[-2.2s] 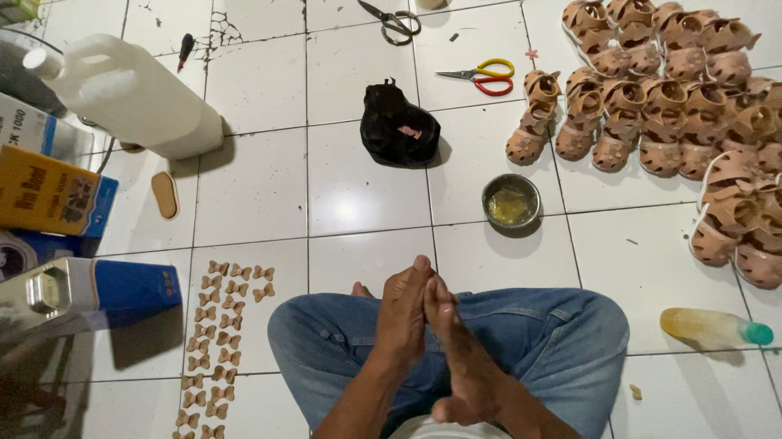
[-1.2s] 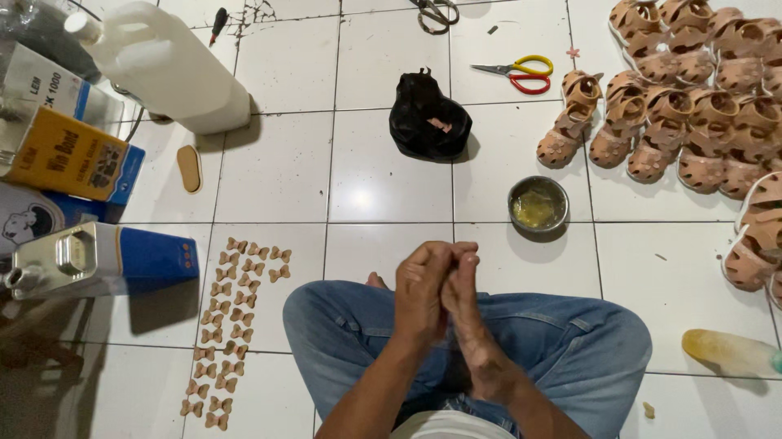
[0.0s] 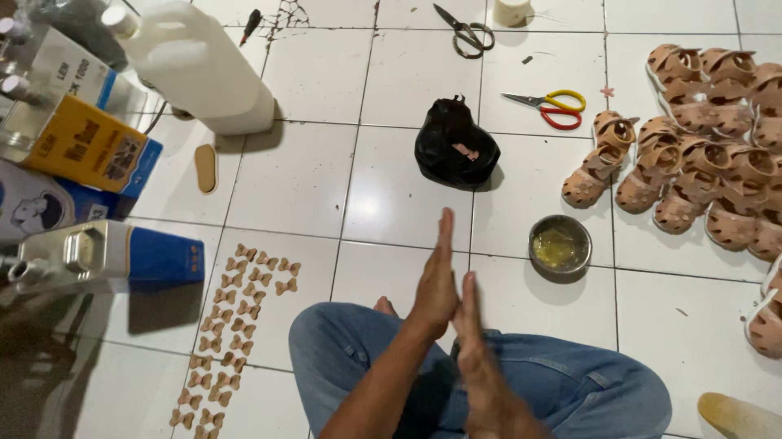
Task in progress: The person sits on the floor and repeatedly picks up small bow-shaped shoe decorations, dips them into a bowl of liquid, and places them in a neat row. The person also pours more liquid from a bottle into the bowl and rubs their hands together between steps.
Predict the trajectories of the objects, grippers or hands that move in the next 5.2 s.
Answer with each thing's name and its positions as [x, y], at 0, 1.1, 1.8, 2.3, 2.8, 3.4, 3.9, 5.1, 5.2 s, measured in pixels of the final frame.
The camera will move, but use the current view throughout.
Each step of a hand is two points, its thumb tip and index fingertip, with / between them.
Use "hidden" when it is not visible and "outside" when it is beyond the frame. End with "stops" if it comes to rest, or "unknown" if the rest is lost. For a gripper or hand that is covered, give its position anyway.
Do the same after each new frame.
pink bow decoration: hidden hidden [466, 230] [469, 280] [439, 301] [464, 329] [458, 334] [439, 310] [450, 312]
pink bow decoration: hidden hidden [459, 231] [453, 277] [452, 255] stops
left hand: [451, 243]/[452, 214] [449, 291]/[452, 298] [439, 261]/[450, 253] [442, 281]/[438, 260] [442, 305]/[430, 270] [451, 334]/[458, 318] [455, 335]/[455, 324] [426, 312]/[433, 310] [436, 314]/[444, 312]
right hand: [478, 361]/[479, 286] [467, 176]/[470, 161] [476, 228]/[534, 189] [479, 277]/[517, 236] [458, 298]/[475, 253] [478, 316]/[477, 283] [473, 335]/[491, 287] [535, 288]/[542, 279] [513, 300]/[516, 278]

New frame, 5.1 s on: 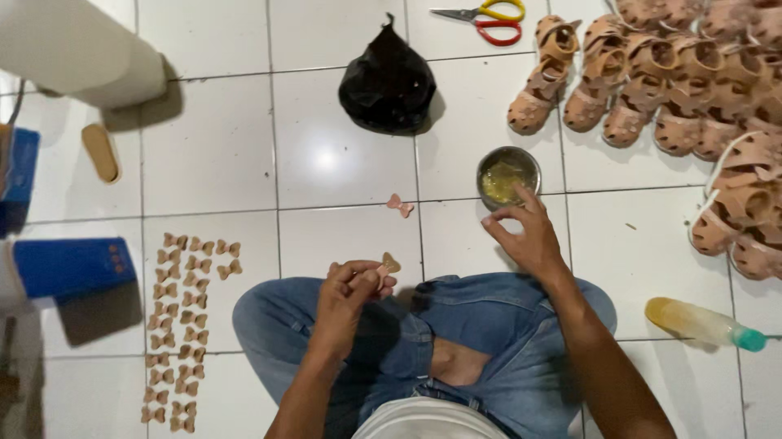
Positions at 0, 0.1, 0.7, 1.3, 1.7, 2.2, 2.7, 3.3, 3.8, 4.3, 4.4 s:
pink bow decoration: [386, 266] [397, 267] [384, 283] [377, 295] [371, 286] [357, 289] [355, 273] [359, 292] [365, 297] [359, 290] [357, 288]
left hand: [373, 272]/[381, 267] [382, 273]/[391, 268] [368, 292]/[386, 281] [364, 307]/[377, 294] [351, 292]/[373, 282] [341, 298]/[354, 284] [341, 282]/[356, 271] [346, 299]/[366, 292] [350, 303]/[372, 296] [337, 295]/[358, 277] [336, 294]/[356, 277]
right hand: [484, 225]/[492, 214] [461, 243]/[463, 219] [408, 306]/[389, 290] [405, 315]/[376, 299] [420, 314]/[401, 296] [481, 201]/[500, 180] [480, 221]/[485, 213] [389, 314]/[360, 295] [394, 319]/[368, 298] [490, 209]/[507, 185] [485, 203]/[506, 180]

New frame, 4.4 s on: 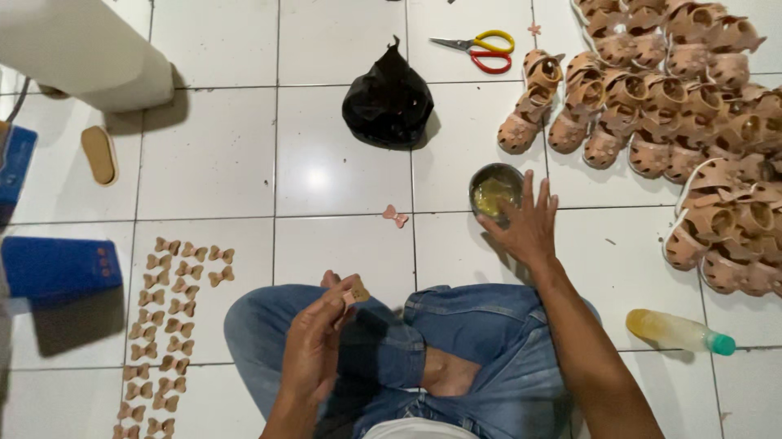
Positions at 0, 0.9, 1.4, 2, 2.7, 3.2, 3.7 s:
pink bow decoration: [354, 293] [370, 287] [346, 287] [373, 270] [394, 284] [387, 276] [399, 274]
left hand: [334, 298]/[353, 282] [354, 295]/[377, 290] [337, 299]/[347, 286] [355, 281]/[365, 276] [384, 296]/[394, 286] [374, 284]/[387, 279] [381, 281]/[391, 274]
right hand: [477, 218]/[496, 197] [401, 310]/[374, 290] [465, 237]/[475, 212] [475, 226]/[486, 219] [416, 309]/[391, 291] [431, 321]/[408, 298] [425, 317]/[398, 297]

